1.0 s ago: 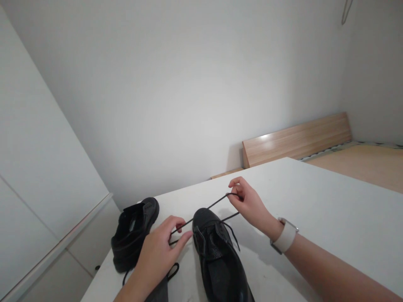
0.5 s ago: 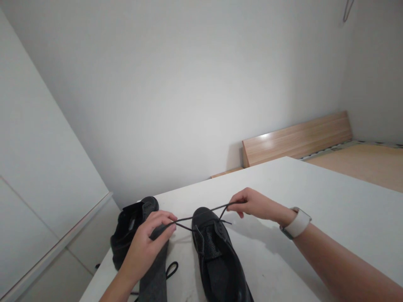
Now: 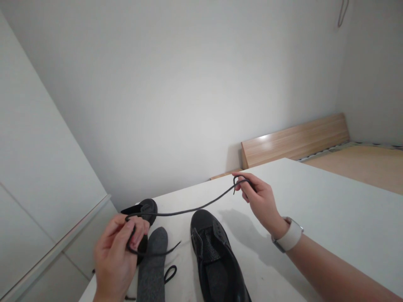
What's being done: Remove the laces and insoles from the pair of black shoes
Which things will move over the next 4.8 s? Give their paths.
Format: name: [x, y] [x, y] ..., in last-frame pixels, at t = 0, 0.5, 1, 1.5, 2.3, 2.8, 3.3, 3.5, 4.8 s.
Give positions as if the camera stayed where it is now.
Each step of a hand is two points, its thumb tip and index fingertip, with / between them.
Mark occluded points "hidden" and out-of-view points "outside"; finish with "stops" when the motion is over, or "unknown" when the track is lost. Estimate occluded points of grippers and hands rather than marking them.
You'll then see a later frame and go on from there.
black shoelace: [186, 211] [200, 271] [187, 259] [180, 274] [152, 269] stops
black leather shoe: [216, 258] [216, 258] [221, 263] [218, 258] [224, 259] [225, 260] [224, 261] [223, 262] [217, 260]
left hand: [136, 218]/[131, 235] [199, 249]/[194, 221] [177, 234]/[174, 237] [163, 244]/[160, 254] [219, 294]/[219, 266] outside/[219, 257] [228, 300]/[215, 273] outside/[219, 261] [201, 257]/[202, 222]
right hand: [239, 179]/[232, 175] [202, 237]/[185, 242] [217, 255]/[197, 222] [225, 276]/[197, 235] [215, 223]/[206, 218] [215, 213]/[212, 218] [216, 222]/[212, 230] [217, 229]/[211, 237] unknown

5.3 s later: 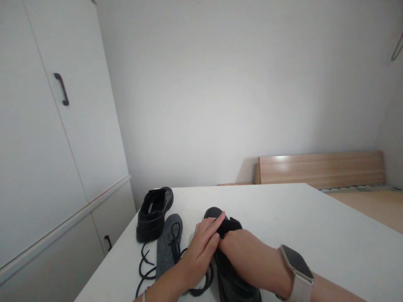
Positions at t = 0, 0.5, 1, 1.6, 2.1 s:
black leather shoe: [232, 256] [231, 266] [229, 240] [228, 249] [210, 200]
gray insole: hidden [234, 239] [186, 241] [192, 270] [186, 267]
left hand: [218, 235]/[225, 215] [206, 224]/[213, 206] [170, 198]/[170, 188] [204, 248]/[204, 229] [203, 242]/[198, 239]
right hand: [232, 254]/[226, 257] [247, 219]/[234, 218] [184, 267]/[179, 248] [241, 276]/[240, 281] [211, 218]/[211, 218]

